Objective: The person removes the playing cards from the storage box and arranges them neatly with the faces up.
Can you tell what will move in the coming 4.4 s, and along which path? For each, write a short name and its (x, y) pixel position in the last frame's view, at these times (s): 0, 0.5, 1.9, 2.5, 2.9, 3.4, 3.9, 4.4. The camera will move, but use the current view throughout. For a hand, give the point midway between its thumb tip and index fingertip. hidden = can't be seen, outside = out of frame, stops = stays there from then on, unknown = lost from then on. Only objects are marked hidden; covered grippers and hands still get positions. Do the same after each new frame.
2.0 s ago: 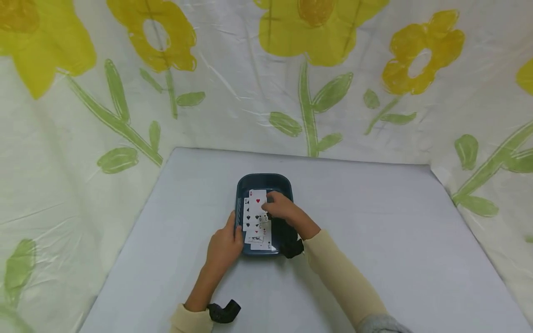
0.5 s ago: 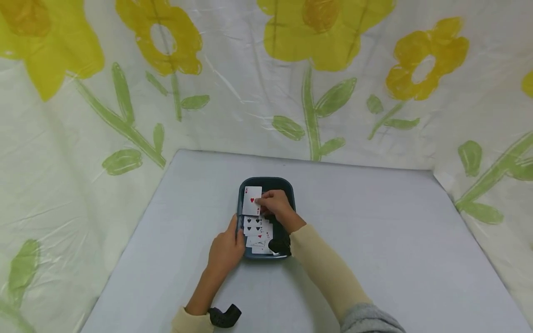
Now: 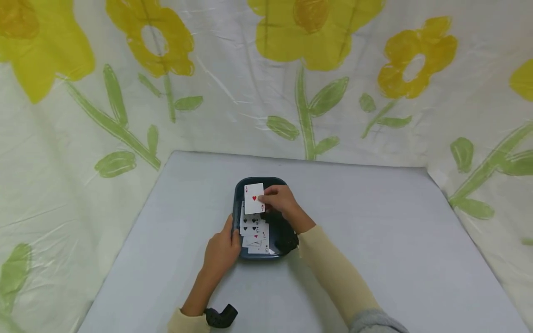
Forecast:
ace of hearts card: (254, 198) (285, 188) (302, 202) stops
right hand: (257, 197) (287, 187) (306, 197) (304, 189) (277, 192) (261, 200) stops

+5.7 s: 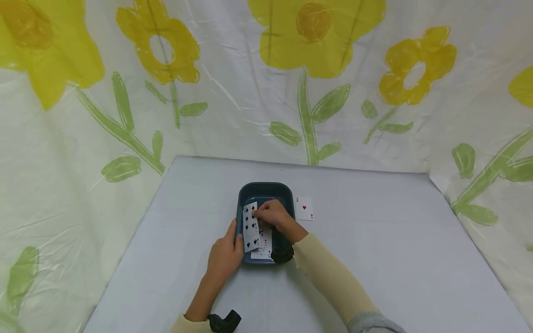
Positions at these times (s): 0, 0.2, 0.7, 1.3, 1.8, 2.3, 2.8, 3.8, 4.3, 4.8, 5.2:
six of spades card: (251, 216) (251, 216) (259, 219) (265, 217) (293, 205) (318, 206) (327, 208) stops
right hand: (251, 215) (254, 216) (259, 213) (266, 209) (293, 198) (320, 200) (328, 203) (336, 201) (288, 202) (262, 212) (263, 211)

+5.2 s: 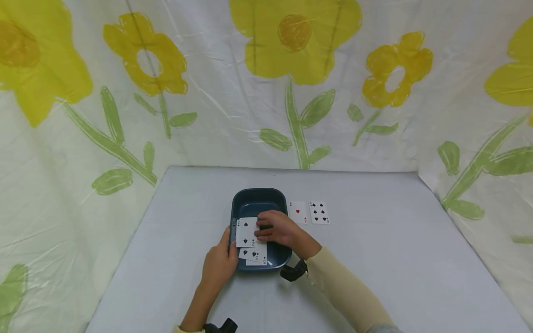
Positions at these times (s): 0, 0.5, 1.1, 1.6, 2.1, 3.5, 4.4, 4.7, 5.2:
two of spades card: (246, 232) (245, 233) (248, 228) (271, 211) (322, 202) (340, 213) stops
right hand: (256, 216) (246, 225) (250, 227) (273, 208) (325, 199) (348, 207) (275, 214) (257, 226) (254, 227)

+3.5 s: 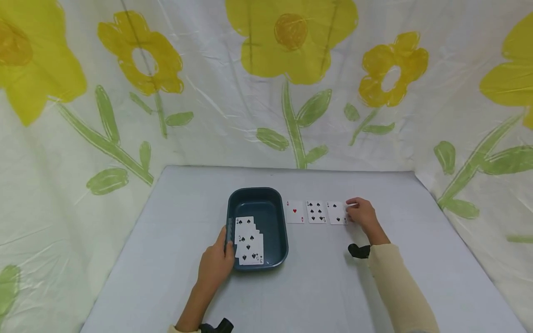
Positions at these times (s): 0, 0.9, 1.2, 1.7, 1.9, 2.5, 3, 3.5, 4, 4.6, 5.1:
five of spades card: (248, 247) (248, 247) (248, 247) (243, 248) (242, 248) (241, 246) (242, 243) (264, 219) (320, 203) (351, 208) (359, 210)
right hand: (344, 207) (271, 213) (254, 226) (251, 227) (250, 227) (248, 232) (244, 237) (266, 213) (324, 199) (356, 205) (364, 208)

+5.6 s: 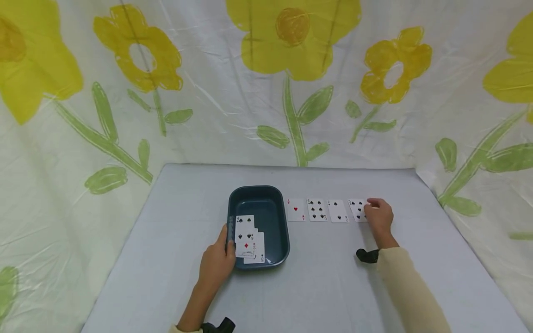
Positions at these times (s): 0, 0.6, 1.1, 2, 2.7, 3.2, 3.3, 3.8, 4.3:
four of spades card: (244, 228) (244, 228) (244, 228) (242, 234) (244, 232) (262, 221) (269, 219) (298, 221) (302, 239)
right hand: (365, 203) (294, 196) (257, 209) (245, 219) (246, 225) (265, 214) (272, 211) (301, 214) (304, 233)

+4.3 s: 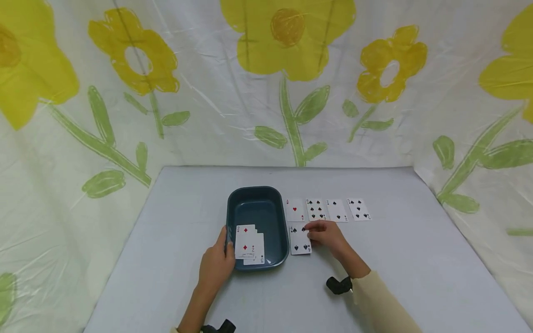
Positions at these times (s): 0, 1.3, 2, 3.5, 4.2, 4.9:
right hand: (303, 233) (304, 230) (269, 215) (251, 224) stops

